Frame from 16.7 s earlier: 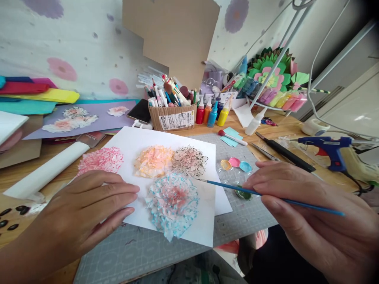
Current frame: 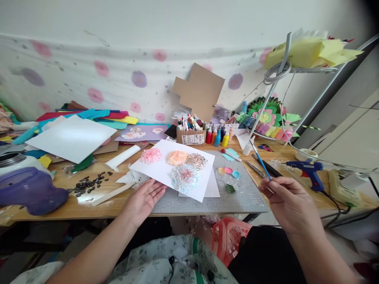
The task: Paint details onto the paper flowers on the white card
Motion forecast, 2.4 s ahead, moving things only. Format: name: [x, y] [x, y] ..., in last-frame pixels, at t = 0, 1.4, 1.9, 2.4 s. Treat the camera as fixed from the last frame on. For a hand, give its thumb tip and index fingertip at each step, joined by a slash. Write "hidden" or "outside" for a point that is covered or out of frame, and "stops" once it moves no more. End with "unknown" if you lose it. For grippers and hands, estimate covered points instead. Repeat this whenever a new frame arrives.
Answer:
white card with paper flowers: [173, 166] [172, 161] [169, 175] [170, 180]
thin blue paintbrush: [261, 161] [233, 149] [223, 139] hidden
left hand: [154, 180]/[158, 178] [147, 179]/[148, 164] unknown
right hand: [269, 182]/[275, 182] [215, 161]/[213, 166] [212, 151]/[211, 153] unknown

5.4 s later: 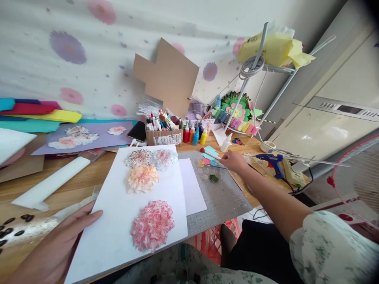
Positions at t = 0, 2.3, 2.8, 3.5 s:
white card with paper flowers: hidden [126, 90] [127, 90] [150, 127]
thin blue paintbrush: [215, 158] hidden hidden [208, 173]
right hand: [215, 159]/[216, 159] [146, 87]/[150, 87] [149, 87]/[153, 88] [183, 106]/[182, 108]

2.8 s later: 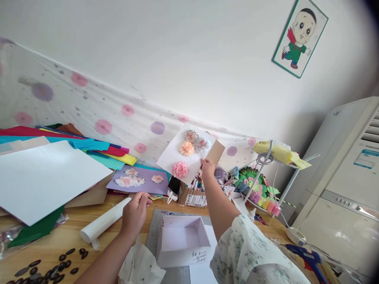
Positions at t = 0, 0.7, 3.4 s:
white card with paper flowers: [185, 154] [205, 187] [126, 179]
shallow white box with handwriting: [184, 240] [184, 240] [190, 223]
left hand: [149, 192]/[148, 194] [191, 175]/[191, 176] [105, 189]/[108, 187]
right hand: [200, 156]/[201, 156] [228, 177]/[224, 176] [167, 272]/[162, 253]

